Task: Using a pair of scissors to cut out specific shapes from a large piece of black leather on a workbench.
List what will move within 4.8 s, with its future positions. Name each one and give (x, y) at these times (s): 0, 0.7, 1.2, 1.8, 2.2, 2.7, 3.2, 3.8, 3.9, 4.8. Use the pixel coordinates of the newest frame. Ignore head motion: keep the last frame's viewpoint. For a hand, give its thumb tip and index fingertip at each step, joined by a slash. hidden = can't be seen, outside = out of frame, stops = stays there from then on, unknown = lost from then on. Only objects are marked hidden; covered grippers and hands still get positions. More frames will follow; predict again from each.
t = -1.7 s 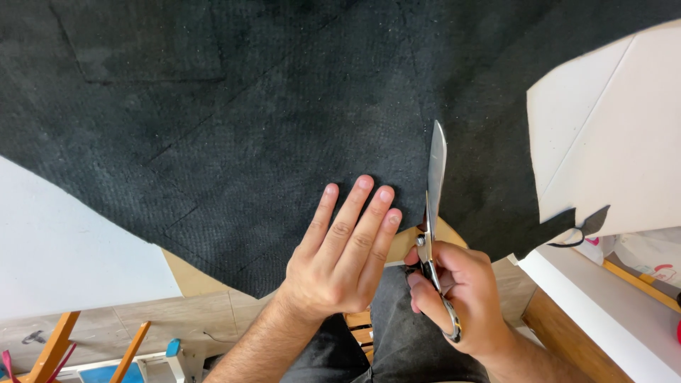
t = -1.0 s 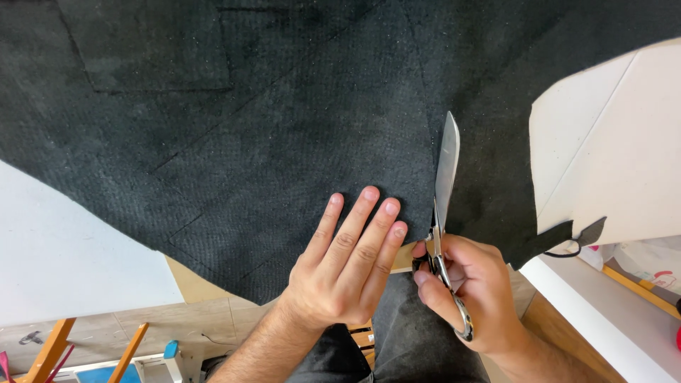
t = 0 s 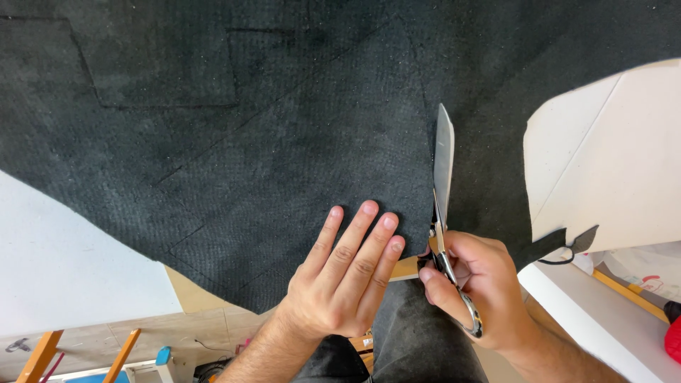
large silver scissors: (439, 227) (440, 212) (441, 210) (443, 194) (442, 192) (445, 192) (441, 177) (445, 167) (446, 160) (465, 158)
large black leather sheet: (346, 109) (347, 108) (343, 107) (345, 106) (345, 104) (345, 100) (346, 90) (349, 85) (351, 81) (363, 79)
left hand: (388, 253)/(399, 237) (389, 255)/(398, 240) (390, 259)/(397, 241) (389, 258)/(397, 242) (388, 259)/(396, 243) (389, 257)/(396, 244) (389, 261)/(398, 246) (390, 263)/(398, 248) (390, 265)/(401, 252) (392, 280)/(399, 263)
right hand: (428, 277)/(425, 272) (429, 266)/(422, 251) (431, 265)/(420, 246) (439, 259)/(433, 246) (433, 252)/(417, 228) (437, 258)/(426, 238) (430, 239)/(416, 212) (437, 235)/(434, 224) (438, 229)/(430, 210) (458, 230)/(443, 198)

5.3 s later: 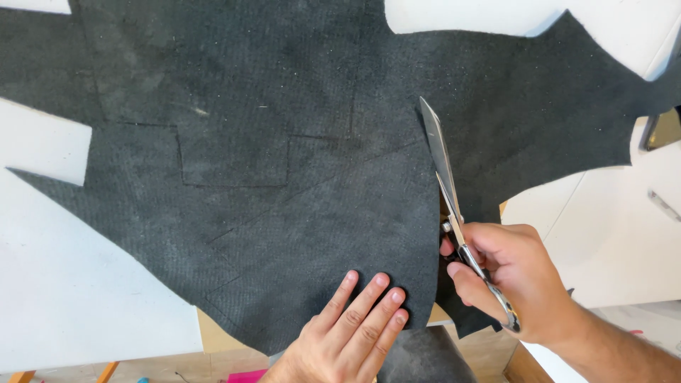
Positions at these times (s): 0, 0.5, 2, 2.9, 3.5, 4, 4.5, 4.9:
large silver scissors: (454, 218) (464, 206) (442, 255) (274, 354) (266, 352) (264, 358) (270, 347) (267, 357)
large black leather sheet: (370, 151) (383, 149) (241, 133) (256, 198) (238, 206) (222, 221) (241, 211) (235, 218)
left hand: (391, 329)/(400, 310) (397, 331)/(407, 312) (267, 354)/(241, 349) (228, 356)/(221, 353) (228, 358)/(220, 354) (195, 354)/(198, 352) (216, 343)/(221, 348) (209, 346)/(216, 350)
right hand: (455, 271)/(446, 264) (463, 261)/(451, 246) (453, 299)/(451, 291) outside/(267, 380) outside/(267, 381) outside outside/(268, 374) outside

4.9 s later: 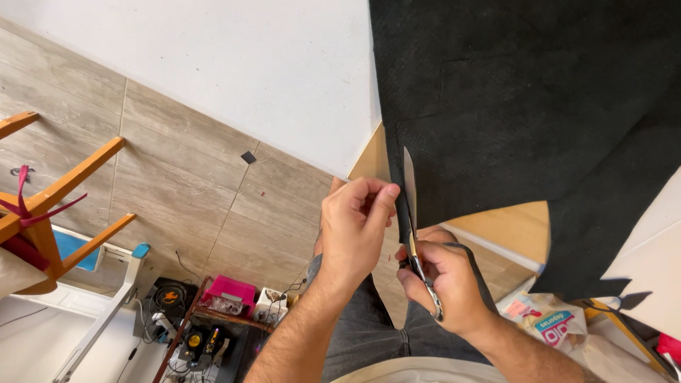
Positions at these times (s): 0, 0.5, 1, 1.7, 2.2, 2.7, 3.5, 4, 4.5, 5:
large silver scissors: (413, 236) (417, 228) (413, 238) (421, 242) (423, 239) (420, 236) (417, 226) (415, 217) (413, 207) (398, 215)
large black leather sheet: (535, 72) (534, 74) (534, 80) (545, 82) (541, 83) (536, 86) (544, 90) (617, 73) (618, 47) (595, 73)
left hand: (393, 190)/(392, 199) (397, 197)/(397, 203) (396, 193)/(391, 203) (404, 206)/(400, 217) (402, 195)/(400, 205) (404, 191)/(395, 201) (399, 188)/(394, 201) (399, 188)/(410, 179) (434, 172)/(437, 158) (426, 167)/(436, 166)
right hand: (405, 277)/(399, 262) (404, 269)/(399, 250) (408, 282)/(404, 266) (415, 280)/(410, 271) (416, 283)/(407, 261) (414, 275)/(409, 267) (407, 271)/(403, 256) (405, 261)/(399, 252) (398, 242)/(394, 225) (378, 247)/(378, 224)

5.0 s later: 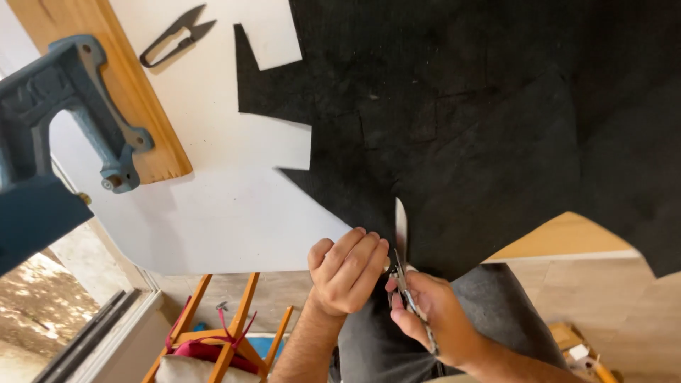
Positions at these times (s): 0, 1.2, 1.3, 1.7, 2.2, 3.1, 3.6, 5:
large silver scissors: (402, 279) (407, 264) (407, 261) (415, 262) (434, 273) (422, 260) (418, 259) (416, 265)
large black leather sheet: (479, 90) (471, 120) (476, 118) (498, 123) (472, 110) (462, 123) (463, 138) (463, 142)
left hand: (381, 243)/(387, 240) (386, 238)/(392, 240) (387, 241)/(393, 241) (393, 236)/(400, 230) (410, 247)/(419, 245) (426, 291)/(411, 262) (412, 267)/(408, 265) (413, 266)/(408, 270)
right hand: (394, 317)/(386, 294) (394, 303)/(402, 292) (391, 305)/(398, 283) (404, 300)/(408, 291) (427, 313)/(427, 297) (373, 305)/(380, 278) (377, 298)/(384, 286) (379, 304)/(383, 302)

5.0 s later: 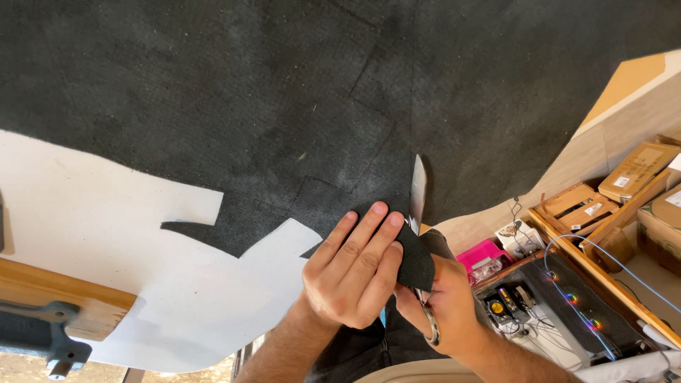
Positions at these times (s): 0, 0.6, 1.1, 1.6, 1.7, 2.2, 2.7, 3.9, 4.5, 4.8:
large silver scissors: (415, 228) (418, 236) (418, 244) (416, 237) (417, 238) (417, 233) (419, 235) (427, 215) (428, 206) (436, 195)
large black leather sheet: (356, 83) (361, 82) (354, 85) (353, 84) (354, 85) (356, 83) (354, 82) (362, 73) (363, 74) (368, 75)
left hand: (396, 242)/(393, 250) (382, 233)/(384, 228) (381, 234)/(383, 232) (383, 235)/(384, 232) (383, 234)/(385, 232) (382, 240)/(384, 236) (382, 240)/(381, 234) (385, 245)/(384, 242) (387, 246)/(387, 239) (391, 248)/(390, 241)
right hand: (399, 291)/(402, 287) (401, 296)/(402, 286) (403, 304)/(394, 291) (396, 297)/(400, 290) (398, 298)/(404, 289) (400, 300)/(402, 270) (401, 295)/(403, 282) (412, 272)/(404, 249) (413, 261)/(402, 248) (421, 257)/(412, 224)

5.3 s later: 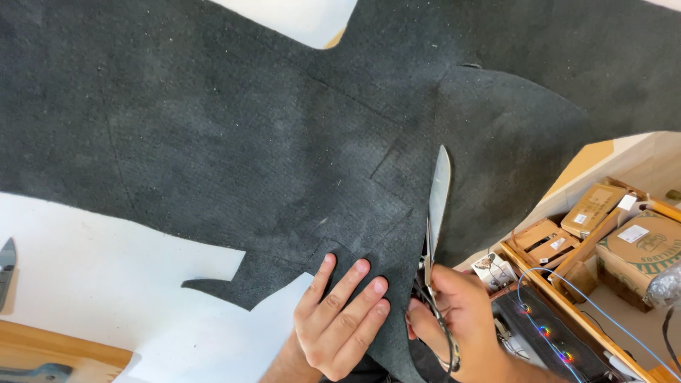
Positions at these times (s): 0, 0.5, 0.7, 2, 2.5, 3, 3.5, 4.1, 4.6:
large silver scissors: (430, 255) (436, 242) (436, 241) (432, 229) (437, 220) (443, 210) (449, 209) (458, 195) (465, 179)
large black leather sheet: (372, 147) (379, 146) (378, 146) (370, 151) (375, 156) (380, 155) (386, 157) stops
left hand: (385, 311)/(384, 302) (384, 316)/(385, 308) (383, 316)/(385, 308) (381, 316)/(384, 308) (384, 315)/(386, 310) (384, 318)/(389, 313) (387, 322)/(393, 313) (392, 320)/(396, 312) (393, 320)/(398, 311)
right hand: (415, 309)/(406, 302) (419, 298)/(409, 279) (420, 293)/(410, 271) (416, 286)/(407, 267) (424, 273)/(412, 257) (427, 268)/(422, 244) (431, 266)/(427, 254) (438, 256)/(432, 242) (448, 242)/(434, 219)

